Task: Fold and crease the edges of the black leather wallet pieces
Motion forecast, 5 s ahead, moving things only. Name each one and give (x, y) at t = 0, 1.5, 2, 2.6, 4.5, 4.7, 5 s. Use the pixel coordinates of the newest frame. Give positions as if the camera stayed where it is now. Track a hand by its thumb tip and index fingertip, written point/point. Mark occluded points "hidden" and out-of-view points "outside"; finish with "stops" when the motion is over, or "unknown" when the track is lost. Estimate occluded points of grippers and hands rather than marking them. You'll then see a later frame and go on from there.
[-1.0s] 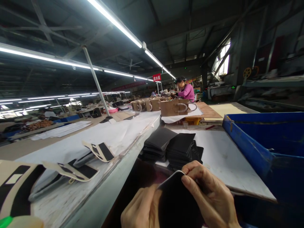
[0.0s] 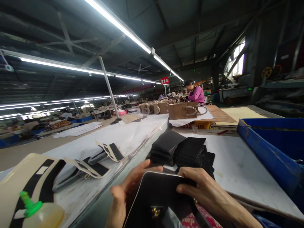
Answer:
black wallet piece with gold clasp: (159, 199) (184, 201) (197, 206) outside hidden hidden hidden
beige wallet panel with black strips: (110, 151) (110, 151) (110, 151) (110, 151) (124, 159) (167, 196) (172, 200)
black leather lining sheet: hidden hidden hidden hidden hidden (190, 212) (194, 221)
right hand: (175, 186)/(185, 192) (168, 209)/(168, 191) (212, 204)/(210, 199) (218, 139)/(216, 144) unknown

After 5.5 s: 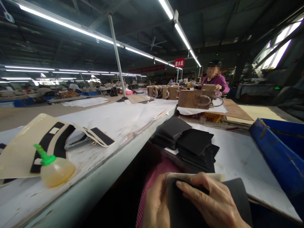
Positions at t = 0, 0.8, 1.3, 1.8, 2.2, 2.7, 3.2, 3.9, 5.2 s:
beige wallet panel with black strips: (185, 178) (176, 177) (171, 181) (175, 183) (177, 185) (173, 183) (195, 181) (203, 191) (204, 189)
black leather lining sheet: (199, 206) (197, 204) (197, 207) (195, 209) (194, 211) (193, 210) (193, 210) (198, 221) (202, 220)
right hand: (190, 189)/(178, 183) (190, 186)/(176, 180) (189, 191)/(176, 182) (187, 188)/(183, 175) (184, 183)/(180, 179) (181, 183)/(177, 184) (190, 185)/(194, 188) (197, 195)/(201, 209) (202, 193)/(203, 200)

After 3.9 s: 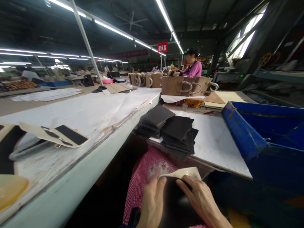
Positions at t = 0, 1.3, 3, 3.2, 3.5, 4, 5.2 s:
beige wallet panel with black strips: (184, 174) (184, 173) (198, 158) (198, 152) (194, 148) (183, 150) (174, 146)
black leather lining sheet: (180, 203) (183, 203) (191, 199) (186, 196) (183, 193) (180, 185) (174, 171)
left hand: (164, 175)/(169, 184) (163, 175)/(166, 190) unknown
right hand: (178, 180)/(183, 189) (182, 179)/(184, 183) (184, 167)/(175, 167) (183, 162)/(175, 167) (170, 163)/(163, 168) (181, 156)/(179, 158) (191, 153)/(191, 152)

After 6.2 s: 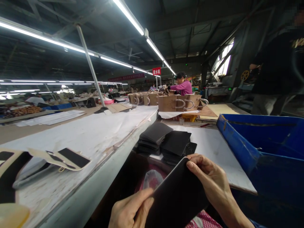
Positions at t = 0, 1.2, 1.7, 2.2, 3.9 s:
beige wallet panel with black strips: (172, 171) (183, 169) (161, 166) (142, 163) hidden
black leather lining sheet: (178, 196) (187, 196) (180, 190) (158, 181) (289, 131)
right hand: (186, 161)/(189, 167) (187, 171)/(189, 183) (181, 172)/(178, 180) (172, 166)/(176, 173) (201, 139)/(199, 141)

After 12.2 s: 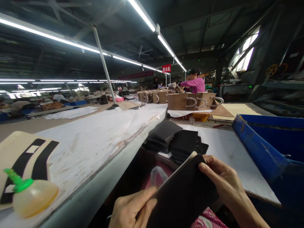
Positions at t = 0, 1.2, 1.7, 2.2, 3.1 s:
beige wallet panel with black strips: (177, 171) (187, 167) (189, 173) (190, 172) (177, 190)
black leather lining sheet: (183, 196) (193, 198) (197, 198) (198, 198) (184, 200)
left hand: (153, 202)/(161, 188) (168, 186)/(177, 179) unknown
right hand: (198, 163)/(199, 168) (200, 170)/(201, 176) (204, 169)/(208, 182) (204, 171)/(207, 184) (181, 189)/(179, 187)

